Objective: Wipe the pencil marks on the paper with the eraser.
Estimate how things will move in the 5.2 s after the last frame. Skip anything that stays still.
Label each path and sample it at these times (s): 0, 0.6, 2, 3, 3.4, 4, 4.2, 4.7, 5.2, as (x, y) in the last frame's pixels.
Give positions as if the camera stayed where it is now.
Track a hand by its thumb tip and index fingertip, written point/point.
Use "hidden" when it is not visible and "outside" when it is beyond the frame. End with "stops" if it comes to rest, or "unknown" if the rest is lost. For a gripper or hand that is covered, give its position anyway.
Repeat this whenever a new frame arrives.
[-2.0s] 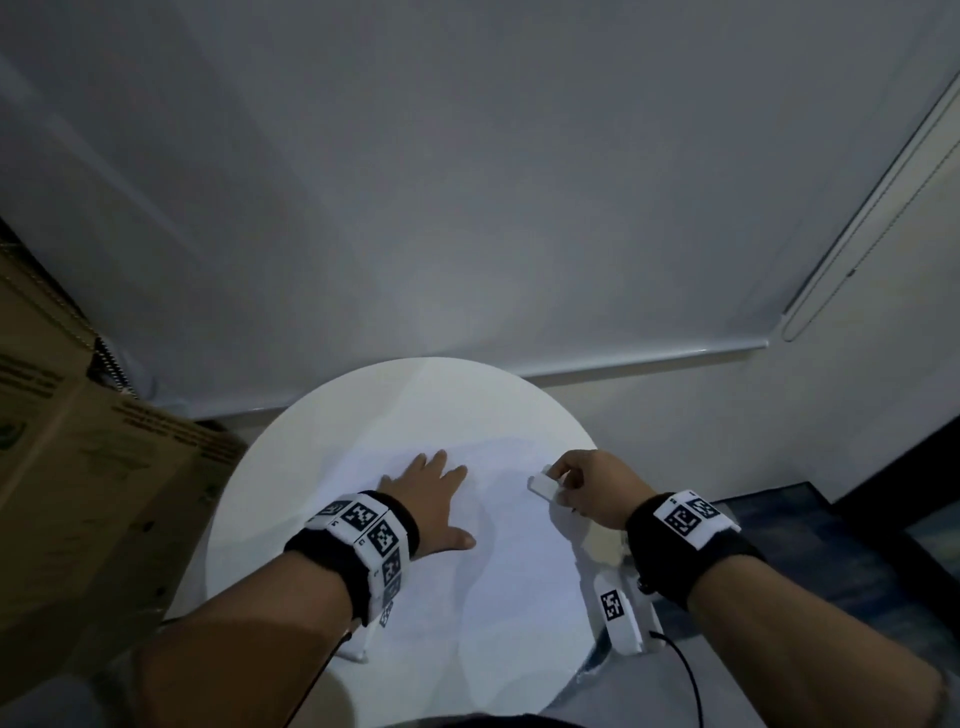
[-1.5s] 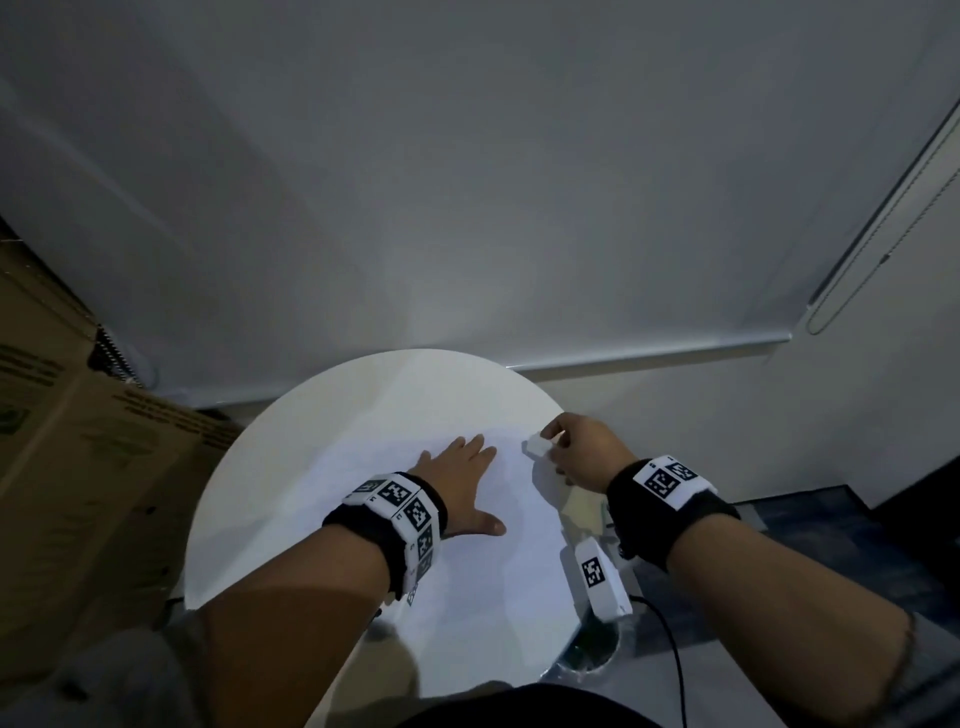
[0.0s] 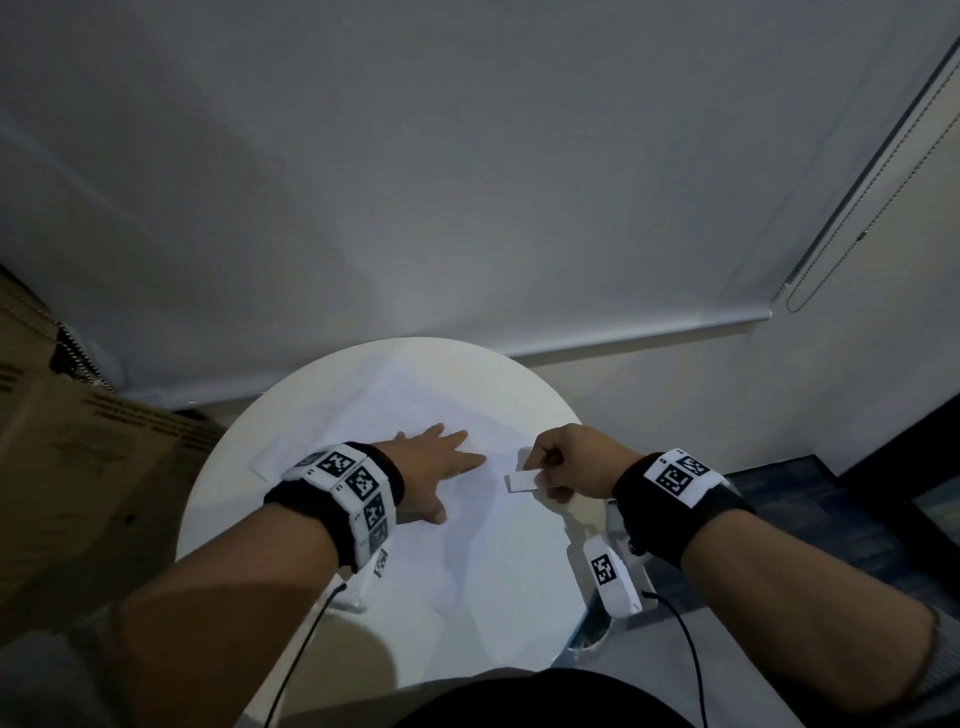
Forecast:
white sheet of paper: (402, 473) (393, 481) (388, 484) (385, 482) (386, 482) (388, 496) stops
small white eraser: (523, 480) (531, 471) (526, 475) (512, 495) (504, 502) (528, 457) (522, 482) (523, 471) (526, 462)
left hand: (441, 514)/(481, 446) (474, 542)/(486, 459) (475, 544)/(486, 448) (474, 544)/(483, 447) (475, 543)/(483, 447) (473, 565)/(491, 462) (476, 563)/(490, 456) (478, 562)/(490, 456) (485, 564)/(493, 455)
right hand: (549, 471)/(536, 473) (544, 474)/(537, 465) (541, 476)/(532, 469) (528, 493)/(522, 485) (519, 499)/(516, 490) (537, 460)/(534, 447) (534, 480)/(526, 468) (536, 475)/(529, 462) (540, 466)/(532, 456)

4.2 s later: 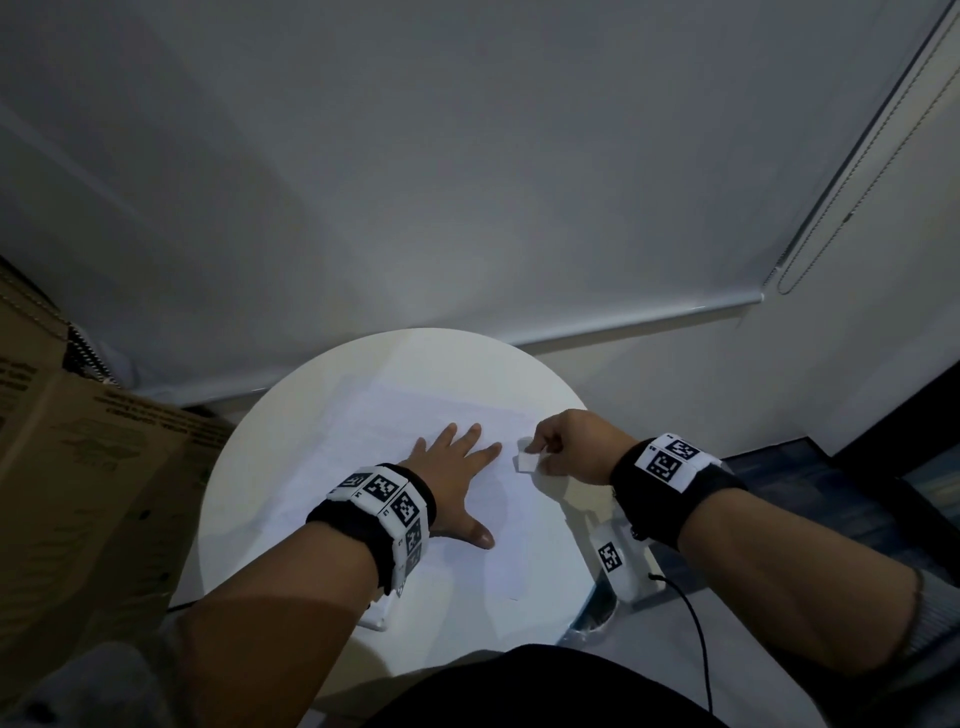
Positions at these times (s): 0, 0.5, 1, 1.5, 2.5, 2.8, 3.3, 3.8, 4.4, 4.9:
white sheet of paper: (402, 480) (402, 479) (402, 479) (407, 478) (404, 476) (403, 473) (392, 466) (388, 468) stops
small white eraser: (530, 462) (530, 452) (533, 444) (527, 489) (528, 498) (524, 480) (517, 458) (510, 483) (504, 489) (510, 473)
left hand: (488, 540)/(497, 440) (490, 539)/(497, 439) (497, 541)/(500, 438) (499, 537)/(499, 433) (498, 531)/(494, 430) (494, 529)/(491, 430) (480, 522)/(477, 424) (487, 533)/(482, 441) stops
right hand: (541, 460)/(533, 449) (543, 455)/(535, 444) (546, 446)/(537, 438) (546, 483)/(531, 471) (545, 491)/(532, 483) (540, 478)/(529, 468) (530, 461)/(522, 450) (528, 477)/(515, 470) (523, 485)/(511, 476) (526, 476)/(511, 461)

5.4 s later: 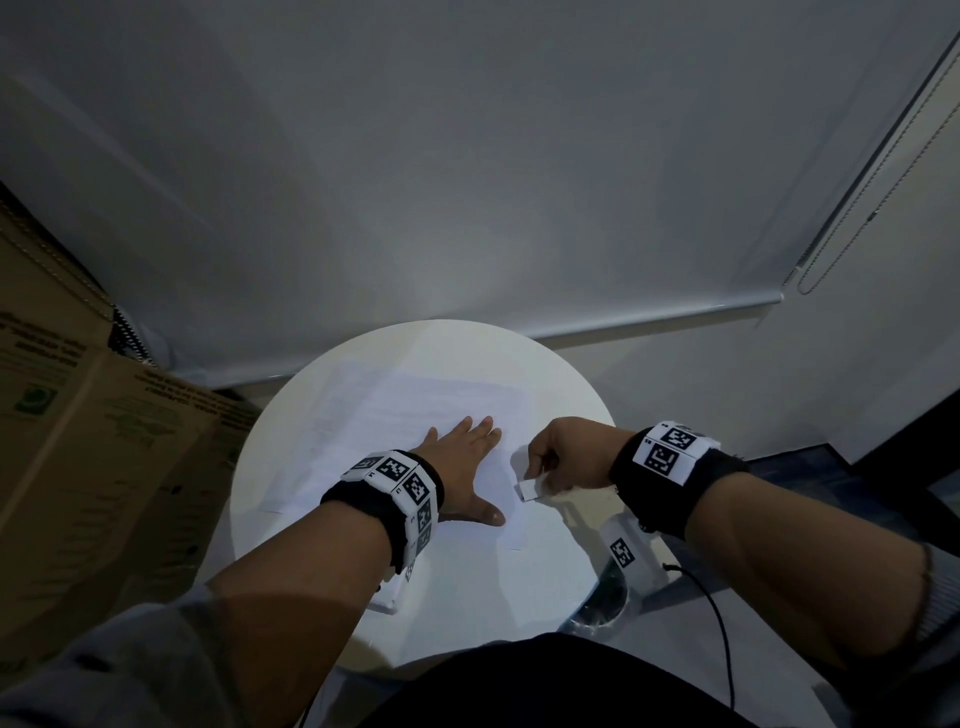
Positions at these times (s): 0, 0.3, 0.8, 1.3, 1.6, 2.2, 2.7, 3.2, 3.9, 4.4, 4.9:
small white eraser: (531, 488) (528, 487) (531, 485) (526, 459) (520, 460) (521, 476) (521, 501) (531, 461) (523, 478) (525, 433) (524, 479)
right hand: (545, 485)/(532, 478) (546, 483)/(532, 476) (549, 480)/(534, 476) (537, 458)/(531, 449) (534, 456)/(525, 448) (534, 474)/(524, 463) (538, 492)/(523, 482) (543, 460)/(529, 446) (540, 470)/(527, 462) (539, 433)/(531, 422) (541, 475)/(526, 470)

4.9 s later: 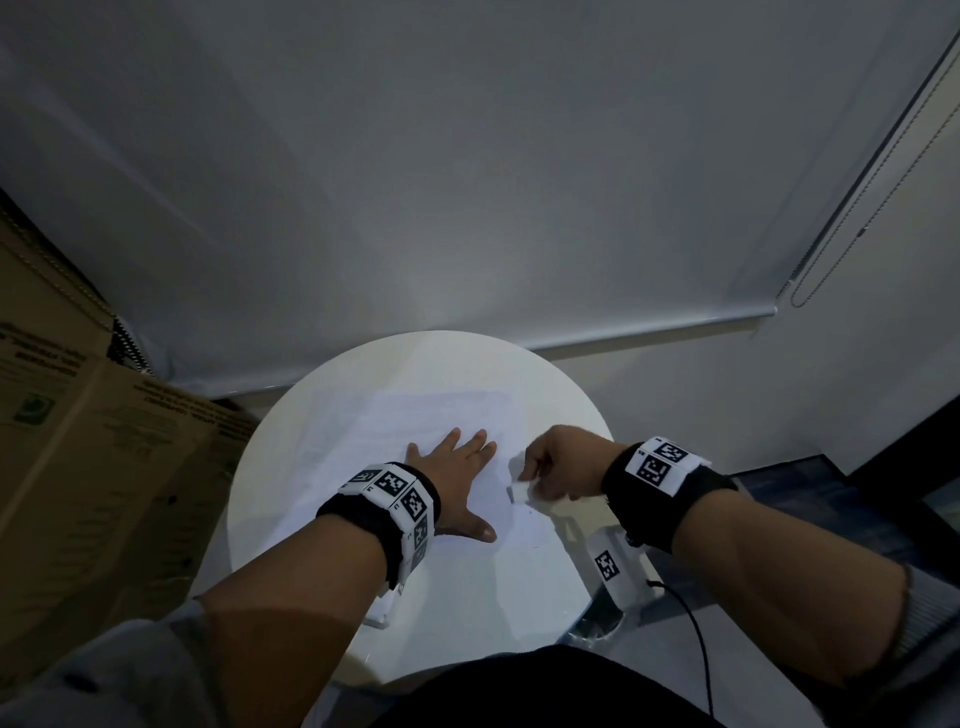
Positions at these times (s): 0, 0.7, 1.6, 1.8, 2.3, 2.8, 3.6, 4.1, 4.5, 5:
small white eraser: (522, 491) (517, 481) (523, 474) (532, 512) (529, 474) (534, 497) (509, 480) (517, 444) (515, 442) (508, 475)
right hand: (539, 486)/(524, 481) (534, 481)/(522, 475) (538, 469)/(523, 463) (549, 506)/(532, 506) (545, 471)/(530, 464) (547, 491)/(535, 487) (524, 472)/(517, 467) (532, 438)/(525, 434) (527, 441)/(522, 436) (525, 471)/(518, 469)

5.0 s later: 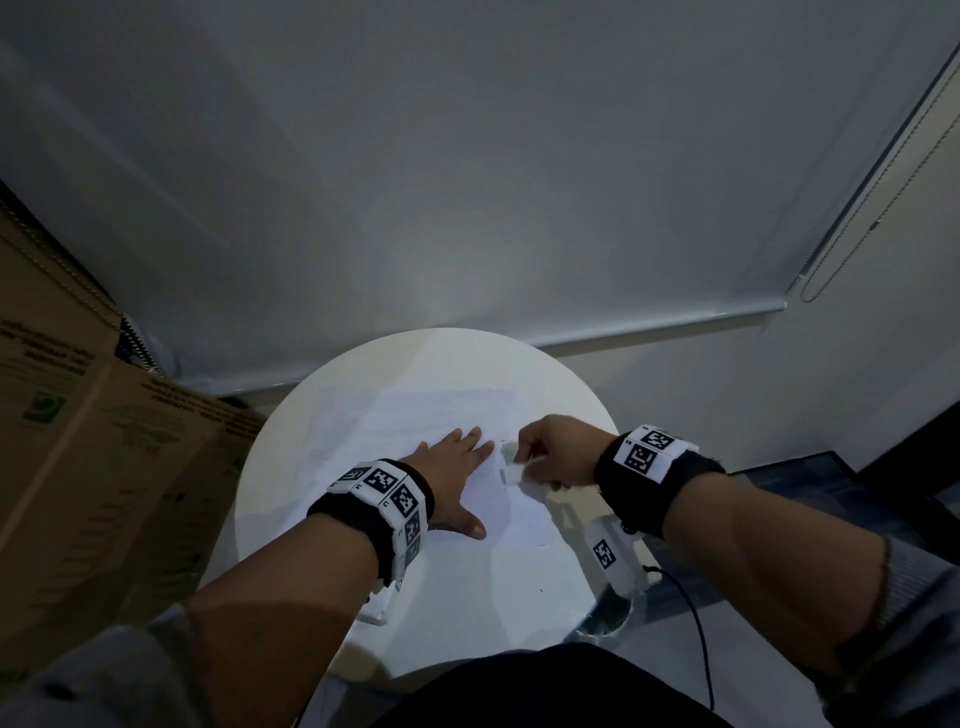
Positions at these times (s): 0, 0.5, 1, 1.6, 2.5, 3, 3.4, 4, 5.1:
small white eraser: (514, 473) (515, 466) (519, 495) (520, 477) (538, 492) (507, 481) (508, 453) (503, 463) (501, 460)
right hand: (531, 469)/(524, 467) (530, 464)/(523, 457) (534, 491)/(528, 487) (536, 475)/(528, 472) (552, 493)/(551, 487) (520, 480)/(512, 475) (520, 452)/(516, 447) (519, 460)/(514, 453) (515, 459)/(512, 454)

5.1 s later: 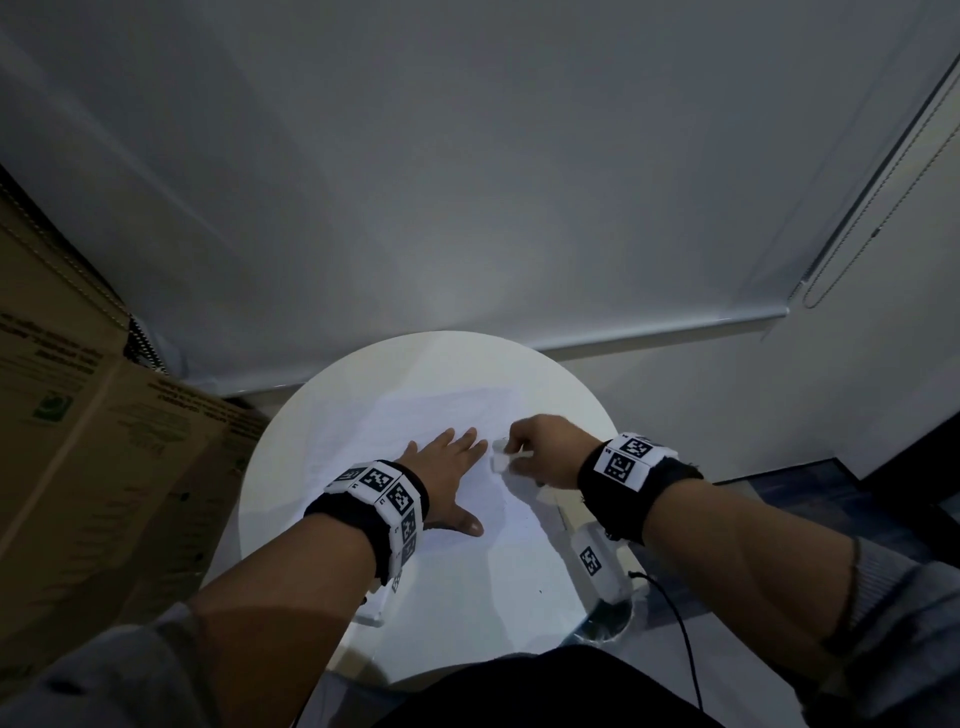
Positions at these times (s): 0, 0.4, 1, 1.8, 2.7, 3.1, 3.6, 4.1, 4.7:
small white eraser: (502, 462) (507, 486) (506, 492) (526, 470) (523, 482) (532, 479) (533, 502) (549, 512) (537, 458)
left hand: (479, 528)/(482, 437) (478, 527)/(482, 437) (479, 527)/(482, 437) (479, 527)/(481, 438) (479, 528)/(482, 438) (478, 529)/(482, 438) (479, 528)/(482, 438) (479, 527)/(482, 437) (433, 527)/(479, 451)
right hand: (516, 461)/(513, 456) (519, 482)/(515, 475) (523, 488)/(520, 481) (541, 469)/(536, 460) (537, 483)/(530, 475) (546, 480)/(542, 476) (549, 494)/(541, 487) (563, 505)/(553, 499) (545, 458)/(543, 445)

